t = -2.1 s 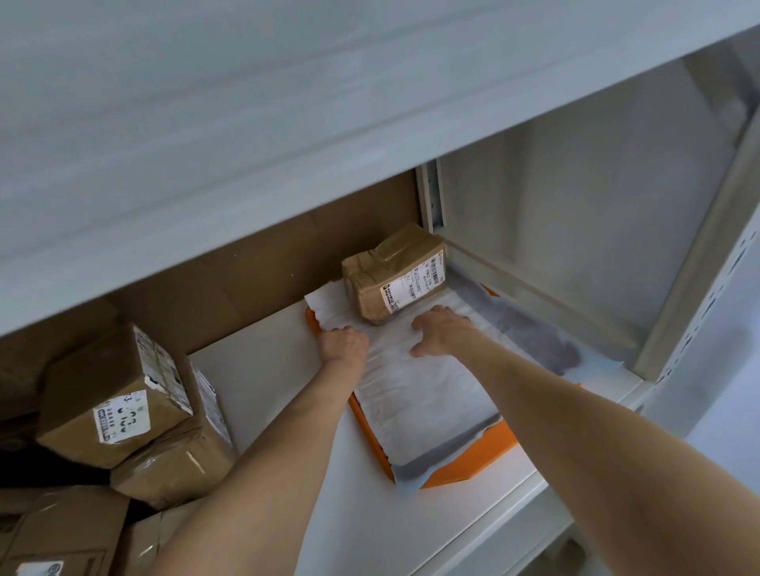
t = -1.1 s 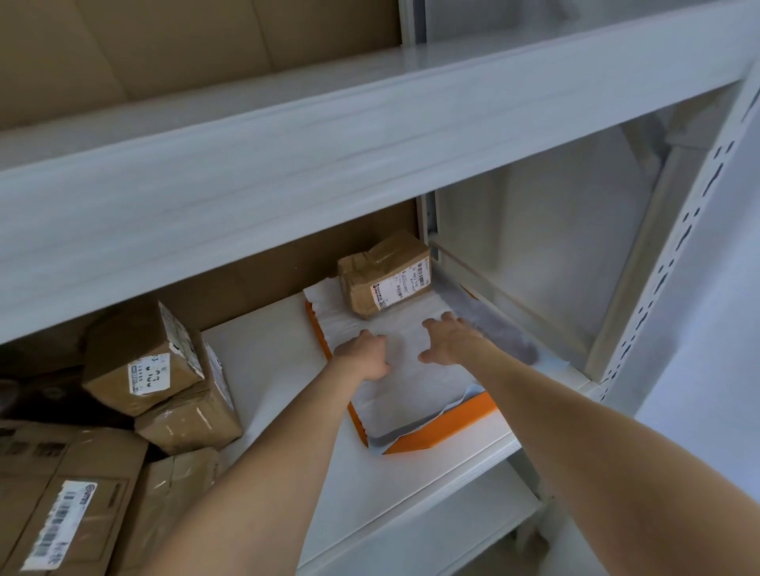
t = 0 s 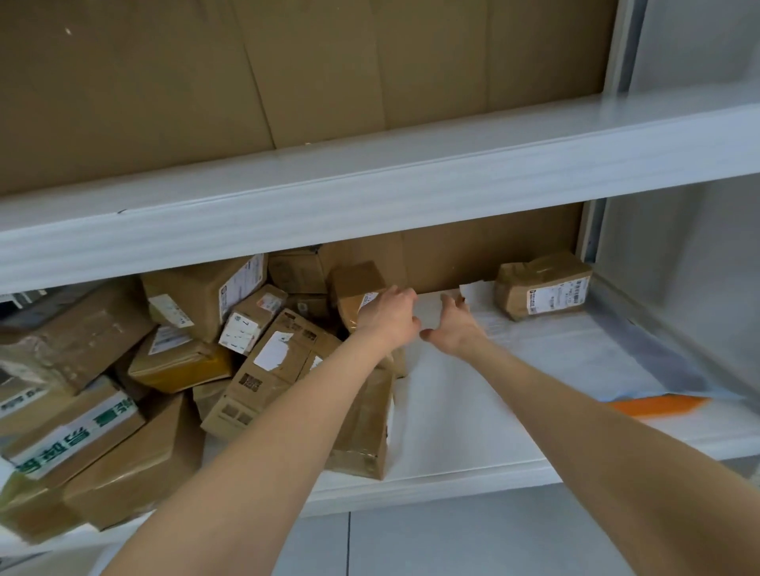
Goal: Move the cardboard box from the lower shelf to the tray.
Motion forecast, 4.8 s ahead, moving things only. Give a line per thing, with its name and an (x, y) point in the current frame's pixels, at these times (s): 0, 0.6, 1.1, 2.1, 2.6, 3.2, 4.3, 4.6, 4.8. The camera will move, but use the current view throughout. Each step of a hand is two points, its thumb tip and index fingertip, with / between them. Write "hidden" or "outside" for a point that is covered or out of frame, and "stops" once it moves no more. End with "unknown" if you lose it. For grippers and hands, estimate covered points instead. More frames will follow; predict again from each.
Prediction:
plain brown cardboard box: (204, 295) (204, 295) (204, 295) (241, 282) (344, 286) (557, 306) (624, 296) (600, 308) (582, 310)
left hand: (414, 313)/(413, 295) (342, 317)/(347, 325) (251, 305)/(243, 307) (196, 251)/(198, 244) (321, 290)/(332, 283) (524, 307)/(504, 318) (601, 318)/(572, 253) (580, 318)/(547, 266) (563, 316)/(537, 270)
right hand: (422, 330)/(444, 296) (351, 369)/(363, 366) (293, 342)/(326, 329) (213, 256)/(248, 270) (345, 272)/(344, 295) (579, 317)/(558, 353) (658, 274)/(651, 313) (634, 281)/(636, 321) (598, 299)/(612, 323)

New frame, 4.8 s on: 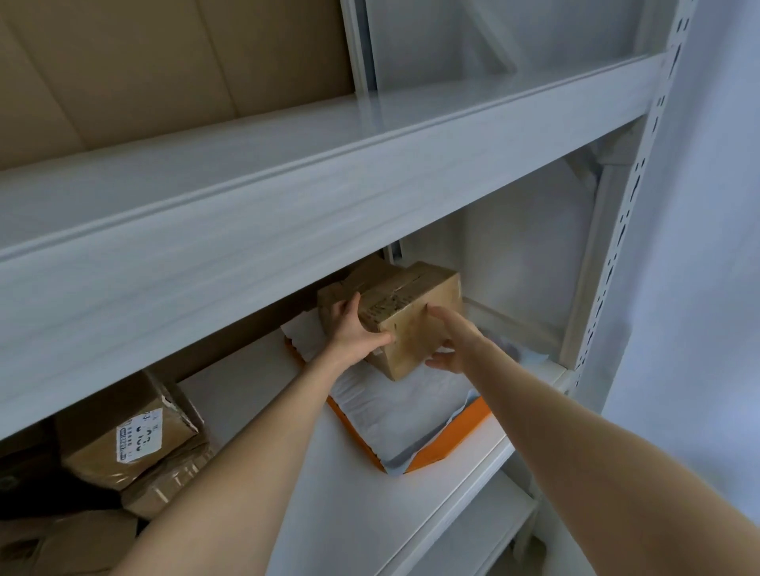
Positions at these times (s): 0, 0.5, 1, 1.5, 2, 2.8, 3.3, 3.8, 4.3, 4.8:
plain brown cardboard box: (410, 317) (404, 317) (390, 353) stops
large SF-logo cardboard box: (65, 545) (65, 545) (65, 545) (65, 545) (65, 545) (108, 572) (107, 573) (145, 506) (171, 472) (235, 429)
left hand: (395, 334)/(355, 290) (389, 341)/(354, 296) (351, 336)/(332, 304) (268, 441)/(249, 397) outside outside outside outside outside outside
right hand: (420, 307)/(438, 323) (411, 317)/(416, 321) (403, 322)/(425, 319) (303, 387)/(346, 365) (72, 575)/(123, 517) outside outside outside outside (211, 548)/outside

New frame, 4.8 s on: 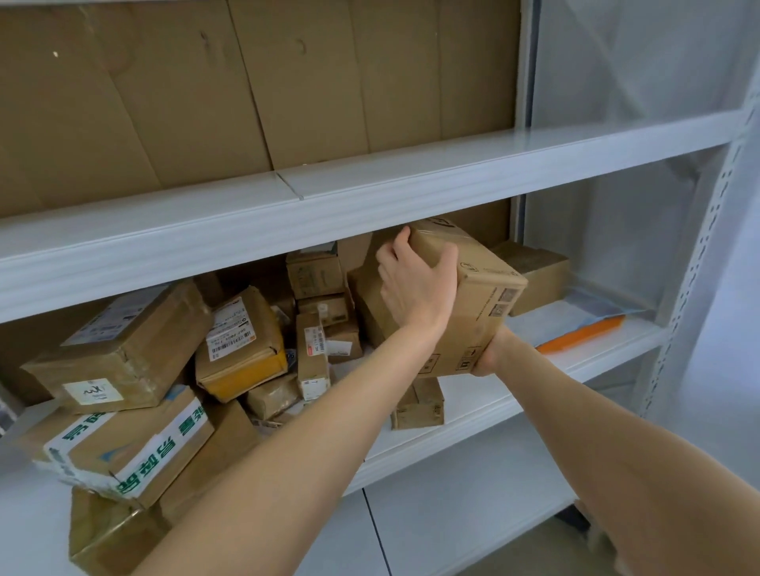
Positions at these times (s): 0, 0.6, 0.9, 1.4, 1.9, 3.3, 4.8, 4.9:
large SF-logo cardboard box: (445, 297) (506, 287) (527, 285) (559, 256) (561, 252) (503, 254) (519, 241) (518, 240)
left hand: (444, 242)/(405, 223) (529, 269)/(465, 257) (536, 268)/(506, 269) (510, 227)/(499, 242) (546, 231)/(524, 253) (476, 218)/(486, 225) (504, 237)/(493, 244) (501, 243)/(495, 250)
right hand: (463, 315)/(449, 327) (545, 290)/(545, 303) (578, 284)/(578, 289) (602, 240)/(587, 267) (585, 249)/(571, 267) (560, 230)/(547, 251) (532, 226)/(544, 253) (526, 228)/(539, 252)

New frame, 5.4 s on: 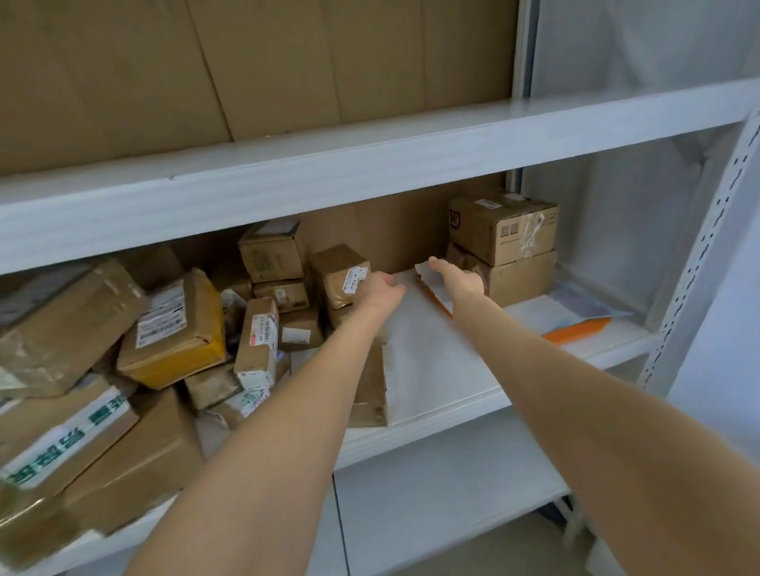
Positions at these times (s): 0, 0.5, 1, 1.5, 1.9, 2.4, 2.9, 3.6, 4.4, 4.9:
taped box with square white sticker: (62, 327) (62, 327) (62, 327) (62, 327) (62, 327) (90, 326) (225, 293) (426, 278) (557, 266) (543, 280)
left hand: (400, 285)/(392, 277) (328, 314)/(324, 308) (291, 327)/(292, 316) (266, 302)/(275, 291) (139, 258)/(138, 266) (51, 274)/(53, 294) (186, 231)/(189, 247) (418, 255)/(391, 236) (536, 243)/(521, 265) (507, 255)/(504, 274)
right hand: (429, 256)/(449, 275) (374, 286)/(406, 299) (285, 326)/(314, 330) (279, 315)/(295, 322) (148, 289)/(169, 300) (70, 297)/(118, 317) (211, 253)/(227, 279) (436, 252)/(453, 279) (573, 257)/(575, 269) (536, 274)/(547, 283)

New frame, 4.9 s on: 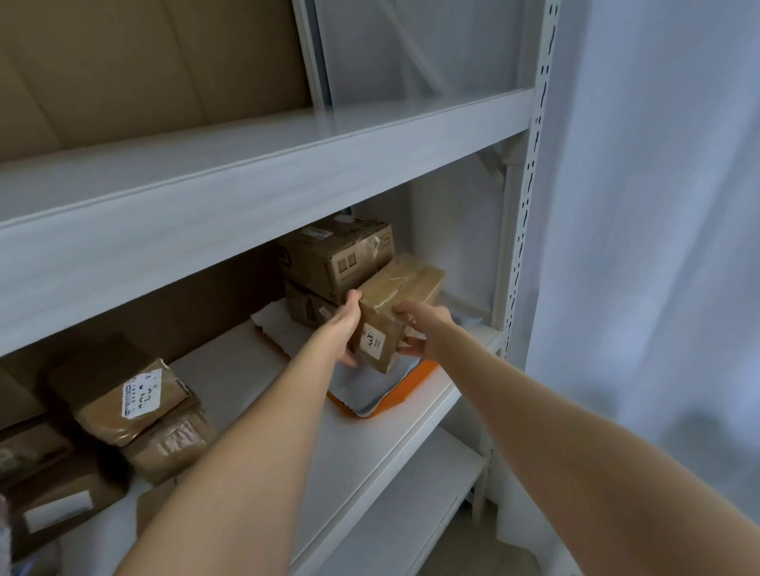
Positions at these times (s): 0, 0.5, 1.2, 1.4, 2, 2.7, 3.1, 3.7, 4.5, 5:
long narrow cardboard box: (154, 505) (154, 505) (154, 505) (154, 505) (154, 505) (197, 545) (211, 531) (307, 402) (278, 318) (294, 318)
left hand: (353, 293)/(356, 312) (366, 316)/(363, 325) (355, 327)/(338, 321) (334, 334)/(316, 325) (217, 458)/(198, 431) outside (193, 571)/outside (311, 443)/(295, 454) (303, 315)/(287, 325) (303, 326)/(302, 328)
right hand: (390, 310)/(402, 316) (378, 325)/(391, 330) (391, 320)/(404, 319) (374, 317)/(393, 316) (248, 427)/(294, 395) (176, 566)/(213, 546) (202, 559)/(225, 561) (317, 424)/(334, 398) (298, 350)/(313, 326) (309, 335)/(313, 338)

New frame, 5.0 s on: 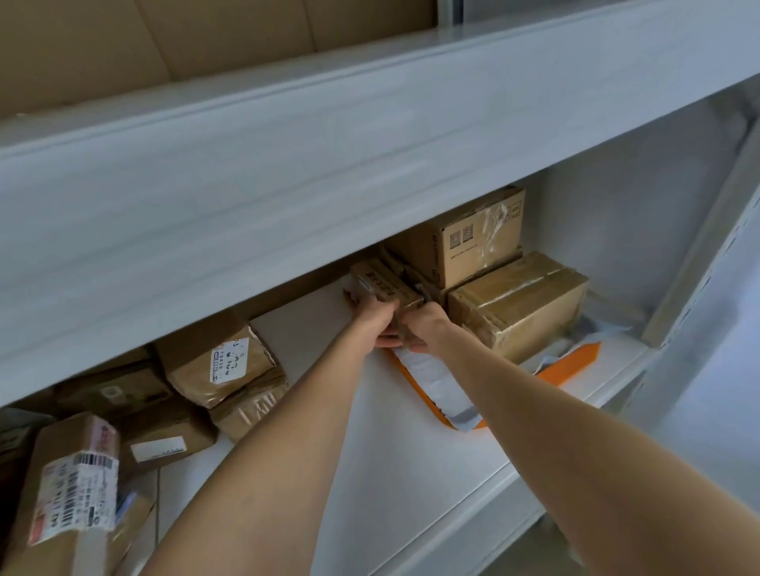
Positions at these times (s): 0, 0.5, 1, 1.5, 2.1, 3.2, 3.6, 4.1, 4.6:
long narrow cardboard box: (387, 291) (385, 302) (370, 309) stops
small box with handwritten label: (214, 359) (214, 359) (214, 359) (214, 359) (211, 349) (349, 333) (427, 325) (431, 341) (430, 345)
left hand: (396, 302)/(395, 303) (356, 312)/(357, 301) (343, 382)/(345, 361) (249, 454)/(257, 444) (167, 347)/(178, 371) (345, 339)/(329, 324) (376, 325)/(354, 311) (401, 353)/(407, 342) (403, 351)/(411, 342)
right hand: (403, 315)/(405, 317) (408, 325)/(412, 320) (377, 372)/(395, 317) (265, 450)/(320, 389) (198, 338)/(281, 304) (364, 378)/(371, 317) (429, 339)/(466, 299) (414, 362)/(443, 319) (418, 354)/(443, 330)

